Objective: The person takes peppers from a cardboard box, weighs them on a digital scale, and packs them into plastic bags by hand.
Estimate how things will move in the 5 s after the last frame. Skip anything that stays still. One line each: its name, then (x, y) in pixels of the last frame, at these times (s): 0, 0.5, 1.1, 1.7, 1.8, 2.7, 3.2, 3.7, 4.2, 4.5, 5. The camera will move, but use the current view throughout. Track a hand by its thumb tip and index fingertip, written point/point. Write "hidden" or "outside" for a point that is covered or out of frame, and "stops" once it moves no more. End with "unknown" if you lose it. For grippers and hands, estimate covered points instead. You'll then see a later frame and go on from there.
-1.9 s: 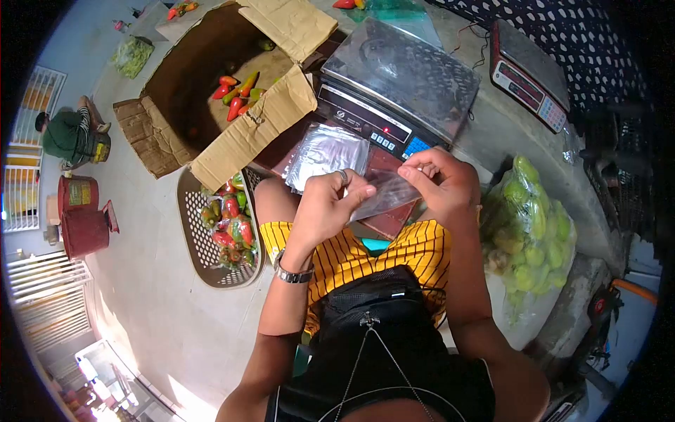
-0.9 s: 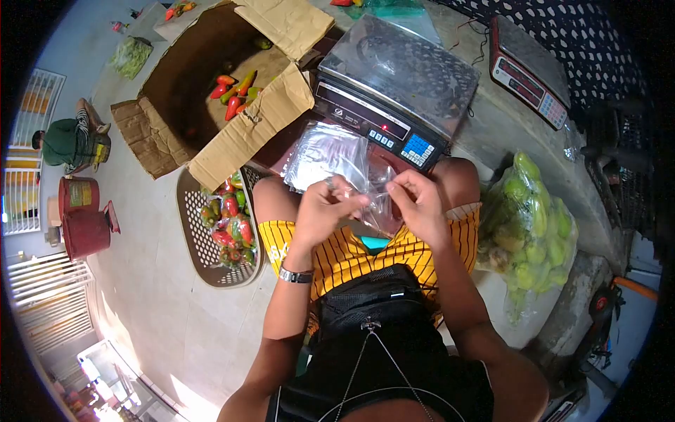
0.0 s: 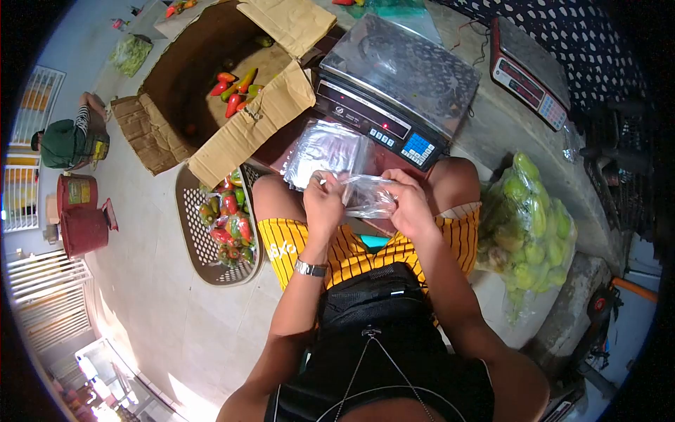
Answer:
clear plastic bag: (368, 196) (375, 182) (368, 183) (365, 176) (354, 175) (356, 166) (345, 162) (335, 169) (330, 172) (325, 183) (322, 179)
yellow-green pepper: (247, 80) (247, 80) (247, 80) (247, 80) (247, 80) (247, 80) (247, 80) (247, 80) (247, 80) (242, 77) (234, 72)
left hand: (342, 182)/(337, 185) (354, 189)/(347, 179) (350, 190)/(356, 185) (348, 188)/(352, 180) (342, 182)/(344, 173) (352, 179)/(352, 158) (341, 177)/(335, 148) (319, 180)/(317, 147) (322, 182)/(325, 163) (318, 190)/(319, 178) (319, 188)/(320, 176)
right hand: (383, 179)/(384, 174) (394, 165)/(397, 162) (385, 172)/(395, 168) (385, 178)/(383, 168) (377, 190)/(369, 172) (365, 182)/(371, 170) (356, 183)/(360, 170) (348, 183)/(355, 179) (262, 93)/(263, 71) (238, 120)/(225, 90) (245, 124)/(229, 100)

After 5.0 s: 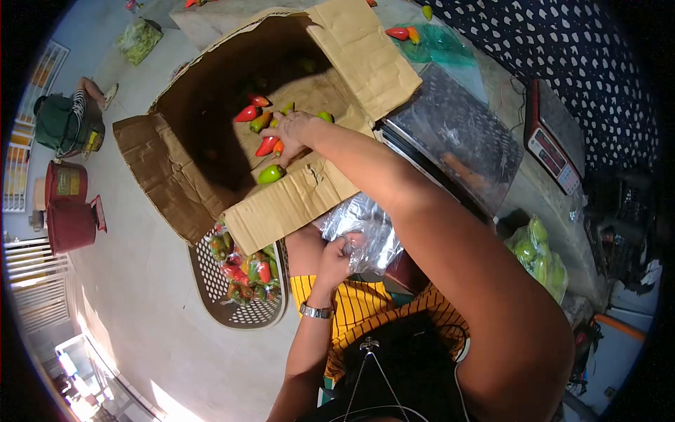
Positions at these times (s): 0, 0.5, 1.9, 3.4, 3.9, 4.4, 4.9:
clear plastic bag: (368, 244) (370, 244) (371, 248) (368, 258) (369, 256) (375, 245) (377, 246)
long red pepper: (267, 146) (255, 121) (457, 126) stops
plump orange pepper: (278, 147) (271, 126) (465, 145) stops
yellow-green pepper: (278, 102) (272, 95) (478, 147) (479, 154) stops
glossy red pepper: (308, 144) (308, 144) (308, 144) (318, 118) (333, 119) (359, 123) hidden
slender green pepper: hidden hidden (332, 126) hidden hidden (340, 106) (500, 138)
right hand: (283, 167)/(263, 131) (277, 149)/(257, 111) (459, 146)/(484, 116) (309, 129)/(320, 127) (302, 151)/(294, 132) (348, 91)/(323, 87) (496, 144)/(506, 124)

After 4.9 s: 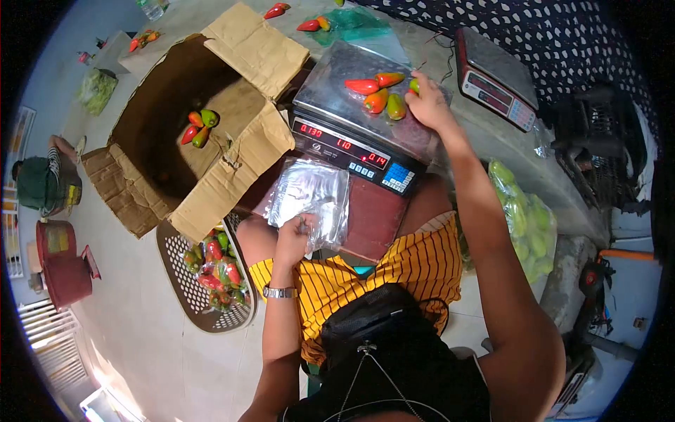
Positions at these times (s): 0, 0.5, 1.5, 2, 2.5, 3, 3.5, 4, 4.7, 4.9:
slender green pepper: (415, 85) (407, 88) (412, 89) (409, 87) (223, 100) (227, 139) stops
left hand: (318, 232)/(319, 221) (319, 231)/(318, 220) (319, 230)/(318, 219) (315, 233)/(315, 223) (308, 232)/(315, 222) (310, 232)/(315, 222) (308, 240)/(307, 229) (311, 231)/(310, 221) (306, 237)/(302, 226) (306, 232)/(302, 222)
right hand: (411, 92)/(419, 71) (400, 93)/(413, 73) (417, 71)/(430, 58) (408, 79)/(420, 84) (226, 110)/(217, 92) (205, 134)/(210, 129) (171, 185)/(169, 177) (179, 161)/(182, 157) (189, 141)/(191, 134) (200, 133)/(204, 123)

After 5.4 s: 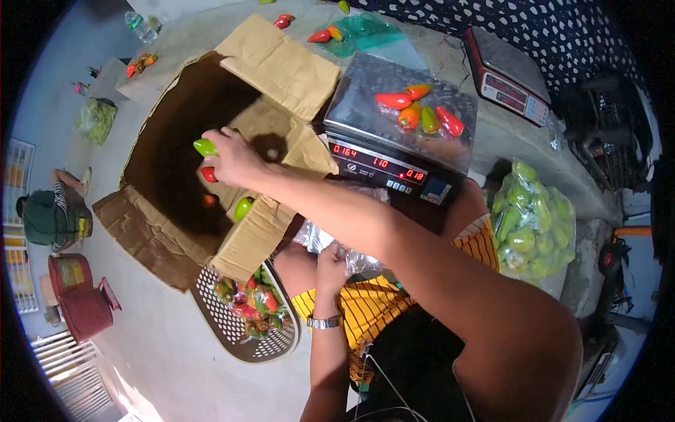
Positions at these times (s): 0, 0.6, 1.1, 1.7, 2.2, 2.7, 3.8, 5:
clear plastic bag: (359, 261) (362, 247) (363, 245) (365, 249) (368, 253) (369, 251) (361, 259) (369, 252)
yellow-green pepper: (429, 120) (429, 120) (429, 115) (230, 171) (231, 176) (231, 176) hidden (441, 86)
glossy red pepper: (449, 120) (449, 120) (449, 120) (449, 120) (449, 120) (445, 115) (256, 184) (256, 184)
plump bright green pepper: (206, 148) (446, 145) (439, 132) (450, 146) stops
brownish orange pepper: (210, 199) (210, 199) (210, 199) (210, 199) (210, 199) (210, 199) (210, 199) (439, 100)
right hand: (212, 161)/(213, 137) (445, 149)/(456, 136) (430, 127)/(445, 124) (219, 209)/(216, 194) (315, 198)/(314, 194) (444, 120)/(455, 113) (225, 187)/(223, 178) (431, 107)/(435, 89)

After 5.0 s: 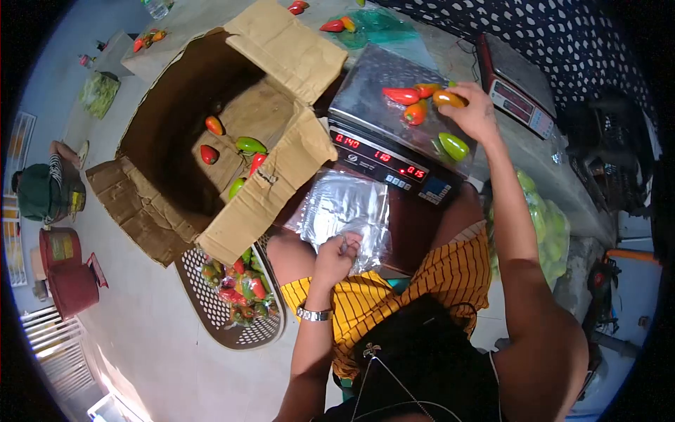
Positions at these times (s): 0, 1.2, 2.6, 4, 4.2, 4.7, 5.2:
yellow-green pepper: (451, 87) (451, 106) stops
brownish orange pepper: (448, 100) (443, 124) (330, 74) (230, 152) stops
small green pepper: (236, 188) (236, 188) (236, 188) (236, 188) (237, 198) (303, 172) (391, 142)
left hand: (350, 251)/(358, 242) (345, 251)/(355, 241) (350, 245)/(355, 239) (354, 245)/(354, 237) (353, 245)/(354, 237) (354, 241)/(347, 227) (353, 244)/(355, 240)
right hand: (439, 107)/(445, 89) (454, 108)/(462, 90) (309, 92)/(316, 76) (249, 167)/(244, 147) (243, 198)/(227, 188) (212, 215)/(209, 210) (194, 173)/(203, 150)

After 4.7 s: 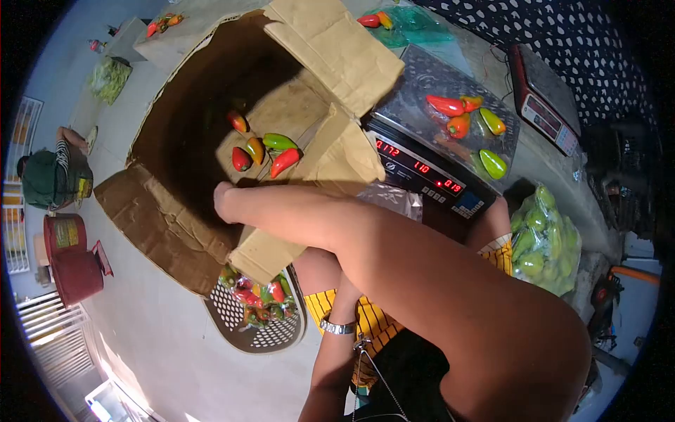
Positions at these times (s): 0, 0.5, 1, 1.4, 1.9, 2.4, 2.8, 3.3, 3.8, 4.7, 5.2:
plump bright green pepper: (493, 164) (493, 164) (493, 164) (493, 164) (493, 164) (493, 165) (251, 164) (271, 190) stops
small green pepper: (342, 183) (441, 160) (524, 144) (524, 160) (529, 203) (517, 190) (508, 181) (497, 170) (487, 151) (482, 169) (482, 169)
olive green pepper: hidden (225, 157) (520, 122) (501, 123) (532, 175) (521, 162) (512, 152) (501, 141) (503, 146) (505, 157) (505, 157)
left hand: (387, 255)/(380, 239) (384, 256)/(386, 252) stops
right hand: (232, 216)/(228, 210) (217, 177)/(227, 149) (527, 109)/(513, 115) (519, 126)/(505, 127) (529, 169)/(521, 164) (490, 179)/(499, 157) (271, 169)/(265, 148) (483, 142)/(491, 134) (477, 153)/(486, 132) (493, 147)/(505, 131) (461, 121)/(482, 124)

